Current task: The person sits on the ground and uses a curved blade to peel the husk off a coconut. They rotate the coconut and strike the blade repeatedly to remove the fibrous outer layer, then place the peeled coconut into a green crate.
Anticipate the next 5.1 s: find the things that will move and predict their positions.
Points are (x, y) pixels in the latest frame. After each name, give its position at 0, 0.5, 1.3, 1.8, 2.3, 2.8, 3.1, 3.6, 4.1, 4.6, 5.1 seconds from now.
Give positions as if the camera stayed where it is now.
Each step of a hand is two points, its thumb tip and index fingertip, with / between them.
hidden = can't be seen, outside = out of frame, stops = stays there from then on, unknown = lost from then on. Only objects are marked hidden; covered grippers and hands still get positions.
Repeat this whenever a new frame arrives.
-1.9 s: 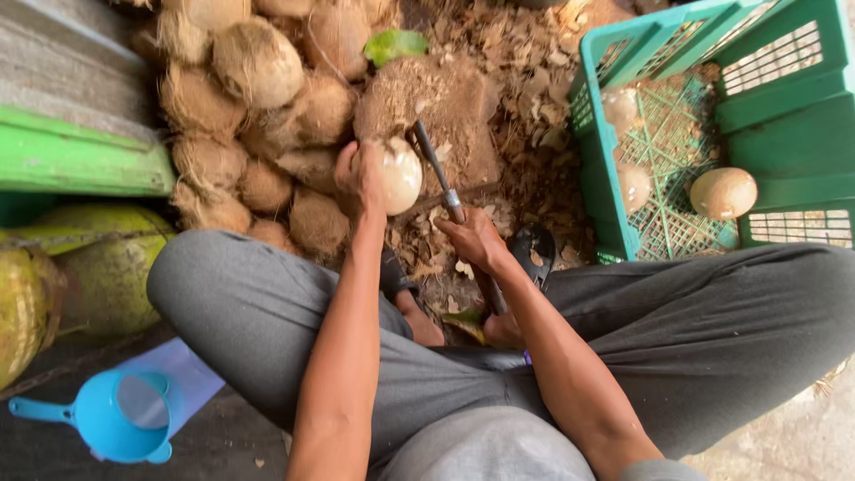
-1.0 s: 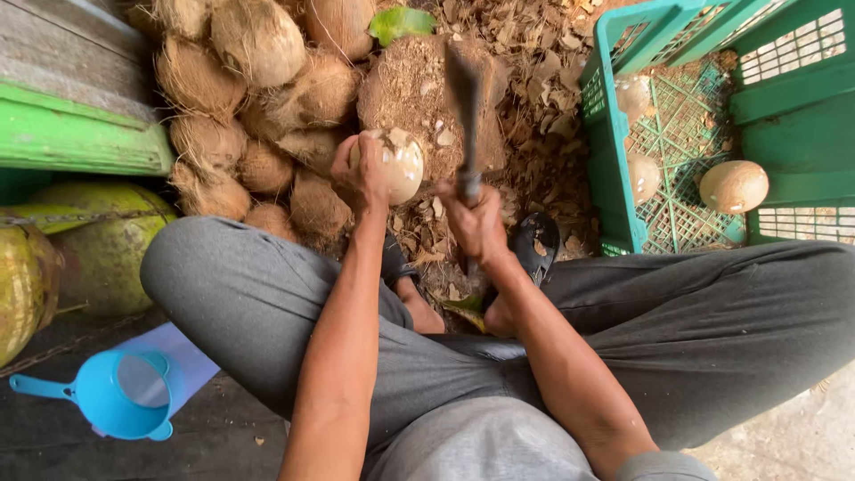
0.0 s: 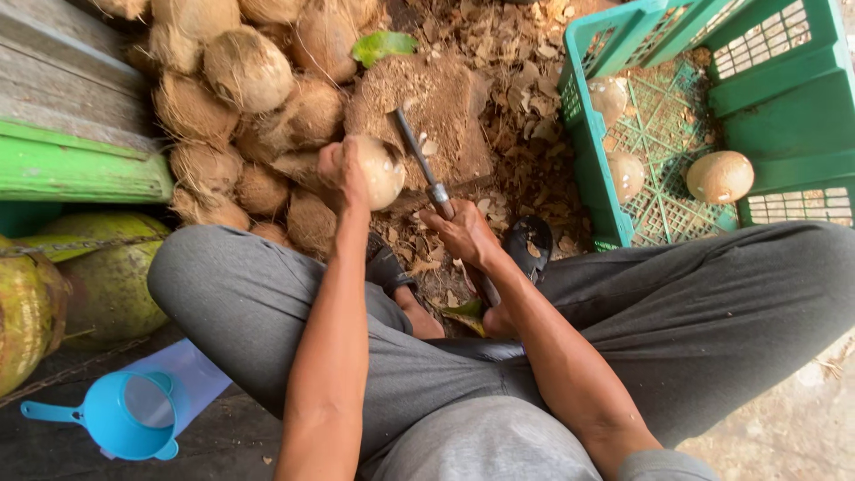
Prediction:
hatchet with wooden handle: (440, 196) (441, 201) (450, 181) (453, 177) (446, 195) (450, 206) (451, 201) (446, 206) (445, 198) (446, 209) (438, 188)
left hand: (351, 131)/(343, 146) (362, 129)/(362, 140) (362, 130)/(360, 146) (353, 131)/(360, 148) (354, 135)/(360, 150) (375, 141)/(355, 156) (371, 147)/(367, 146) (357, 131)/(364, 161) (354, 130)/(362, 161) (351, 129)/(367, 159) (357, 122)/(367, 150)
right hand: (424, 214)/(445, 231) (426, 213)/(442, 233) (431, 214)/(443, 228) (439, 197)/(453, 217) (438, 216)/(449, 228) (443, 228)/(428, 234) (434, 224)/(448, 236) (430, 215)/(453, 234) (439, 215)/(451, 232) (438, 218)/(451, 230) (430, 212)/(440, 226)

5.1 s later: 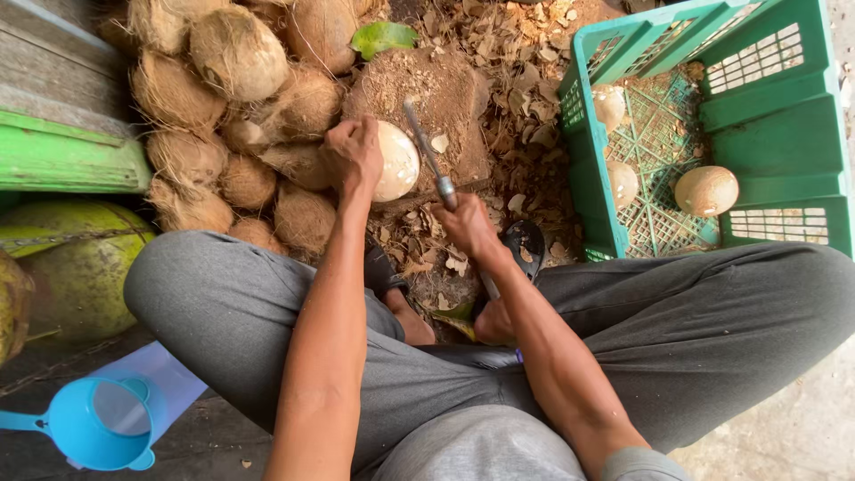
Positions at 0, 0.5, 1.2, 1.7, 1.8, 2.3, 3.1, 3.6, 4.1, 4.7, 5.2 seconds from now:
hatchet with wooden handle: (445, 187) (443, 193) (444, 198) (454, 190) (457, 186) (436, 205) (464, 186) (452, 188) (464, 180) stops
pale peeled coconut: (387, 162) (392, 163) (385, 171) (373, 179) (373, 179) (388, 176) (380, 174) (391, 167) (683, 161) (635, 174) (635, 174)
left hand: (364, 114)/(372, 144) (362, 116)/(361, 147) (353, 123)/(359, 147) (345, 139)/(354, 155) (342, 141)/(353, 157) (344, 144)/(361, 160) (337, 146)/(350, 155) (394, 126)/(381, 131) (725, 175)/(718, 131) (641, 162)/(640, 138) (321, 177)/(287, 203)
right hand: (435, 211)/(444, 226) (423, 209)/(440, 229) (434, 219)/(442, 234) (446, 206)/(455, 221) (445, 205)/(452, 219) (432, 216)/(439, 231) (455, 201)/(465, 220) (449, 204)/(458, 216) (453, 196)/(465, 214) (449, 194)/(458, 210) (443, 190)/(455, 207)

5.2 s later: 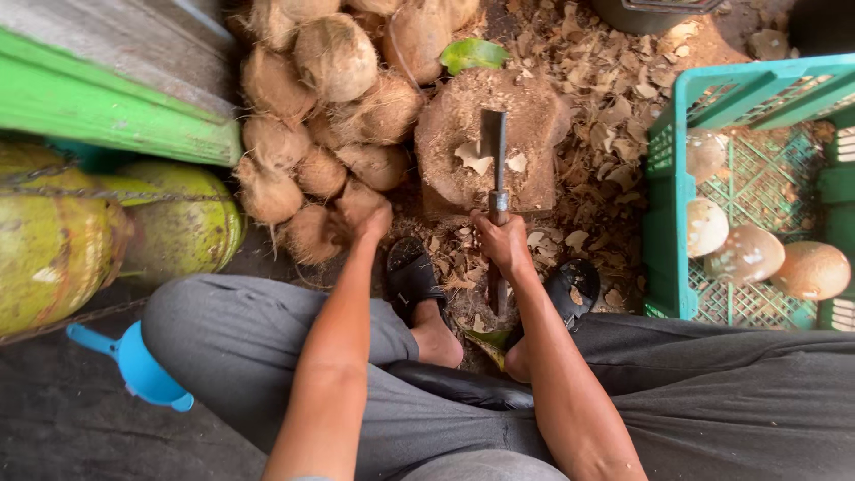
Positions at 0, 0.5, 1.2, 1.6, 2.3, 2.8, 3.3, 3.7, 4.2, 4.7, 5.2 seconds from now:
hatchet with wooden handle: (498, 203) (476, 212) (540, 203) (539, 215) (600, 201) (606, 204) (568, 219) (587, 221) (510, 224) stops
brown fibrous coconut: (358, 208) (362, 210) (429, 139) (444, 159) (468, 159) (464, 155) (462, 173) (460, 174) (459, 168) (457, 179) (457, 170)
left hand: (365, 179)/(332, 198) (381, 204)/(342, 210) (460, 180)/(437, 139) (453, 143)/(429, 134) (449, 132)/(443, 152) (446, 131)/(447, 151) (456, 130)/(450, 148) (460, 136)/(453, 149) (459, 137)/(455, 148) (445, 140)/(443, 152) (429, 127)/(428, 150)
right hand: (476, 212)/(485, 232) (459, 230)/(471, 250) (523, 227)/(529, 231) (528, 233)/(531, 240) (550, 238)/(548, 259) (556, 222)/(548, 256) (534, 227)/(530, 240) (540, 225)/(540, 245) (491, 244)/(501, 259) (490, 226)/(502, 249) (489, 236)/(496, 256)

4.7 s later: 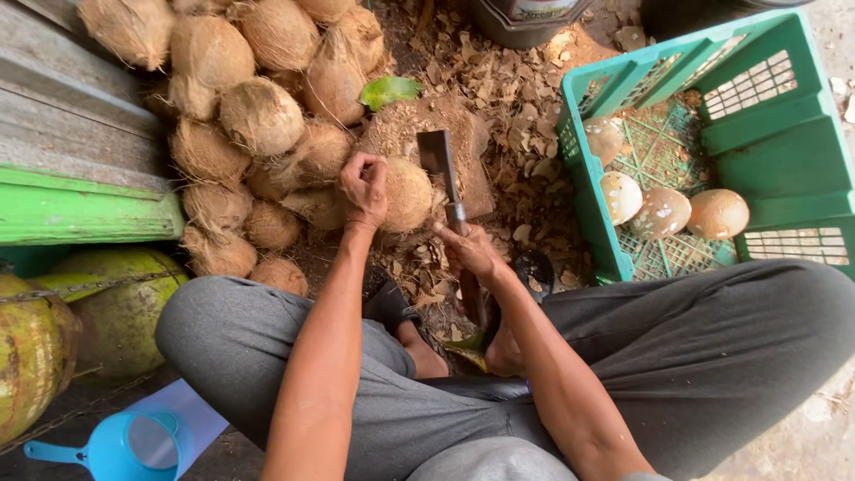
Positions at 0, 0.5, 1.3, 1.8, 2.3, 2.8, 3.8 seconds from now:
hatchet with wooden handle: (456, 214) (456, 216) (448, 223) (477, 199) (466, 182) (445, 182) (446, 184)
brown fibrous coconut: (398, 195) (396, 187) (389, 186) (387, 190) (379, 195) (378, 198) (374, 174)
left hand: (375, 155)/(377, 168) (358, 147)/(362, 169) (360, 150)/(361, 169) (368, 158)/(366, 171) (357, 163)/(364, 165) (352, 167)/(358, 167) (393, 154)/(355, 142)
right hand: (434, 224)/(451, 242) (435, 233)/(446, 249) (430, 236)/(444, 254) (451, 222)/(456, 243) (455, 208)/(467, 223) (444, 227)/(462, 157) (425, 364)/(435, 346)

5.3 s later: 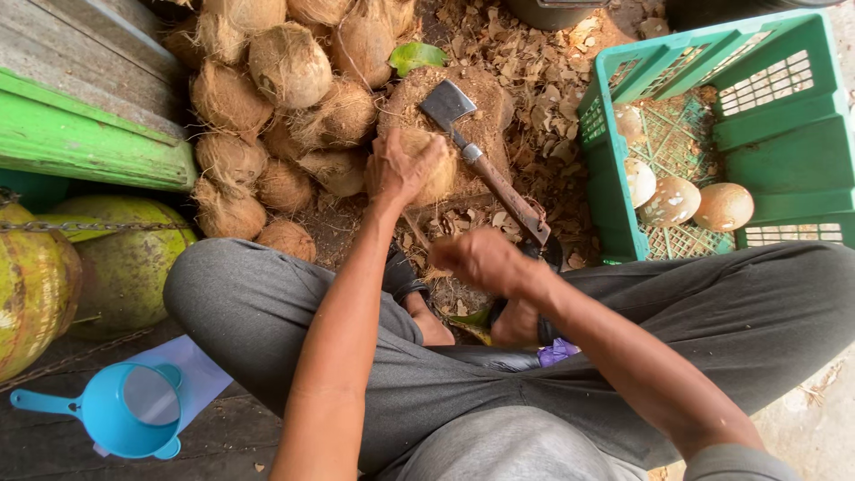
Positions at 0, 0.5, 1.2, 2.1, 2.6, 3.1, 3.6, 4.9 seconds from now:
hatchet with wooden handle: (472, 154) (472, 154) (491, 146) (503, 190) (532, 183) (515, 202) (477, 196) (479, 209)
left hand: (442, 143)/(402, 129) (450, 181)/(397, 123) (404, 130)/(385, 139) (401, 119)/(399, 134) (396, 128)/(397, 143) (391, 139)/(401, 149) (407, 135)/(394, 143) (410, 131)/(399, 146)
right hand: (432, 257)/(434, 262) outside/(678, 14) (490, 194)/(504, 169) (489, 210)/(493, 207) (499, 205)/(500, 220) (484, 213)/(488, 229) (466, 207)/(472, 223) (469, 226)/(474, 236)

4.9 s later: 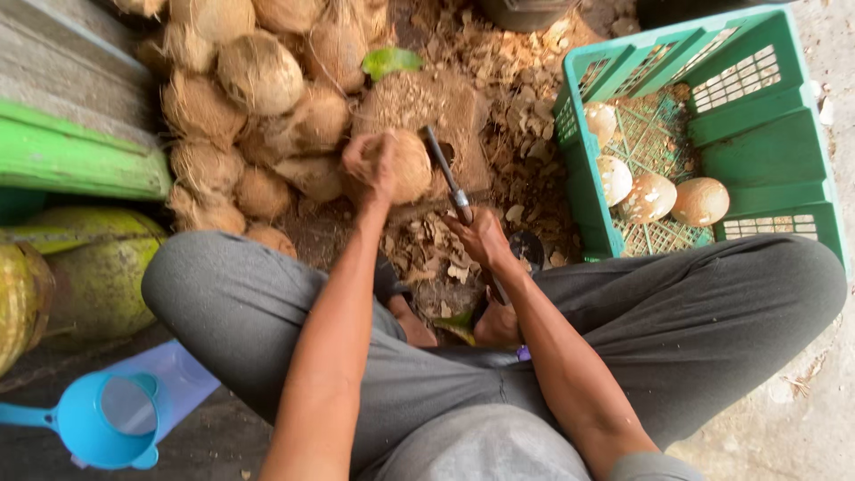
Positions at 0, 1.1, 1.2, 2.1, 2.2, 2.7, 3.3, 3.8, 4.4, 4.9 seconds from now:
hatchet with wooden handle: (460, 199) (470, 183) (495, 168) (466, 193) (452, 179) (478, 172) (463, 190) (448, 187) (452, 181) (451, 202)
brown fibrous coconut: (395, 167) (393, 160) (391, 159) (394, 165) (388, 147) (394, 151) (396, 157) (390, 157) (391, 162) (382, 176)
left hand: (386, 122)/(377, 138) (372, 123)/(381, 146) (369, 124)/(379, 146) (383, 120)/(379, 132) (382, 118)/(375, 129) (397, 128)/(374, 118) (381, 119)/(382, 124) (372, 113)/(377, 125) (395, 131)/(381, 144) (374, 131)/(365, 137)
right hand: (451, 216)/(455, 226) (452, 197)/(464, 217) (462, 193)/(470, 217) (445, 196)/(447, 211) (442, 204)/(438, 212) (459, 189)/(467, 200) (440, 199)/(450, 219) (429, 203)/(448, 224) (445, 205)/(458, 223) (434, 213)/(446, 230)

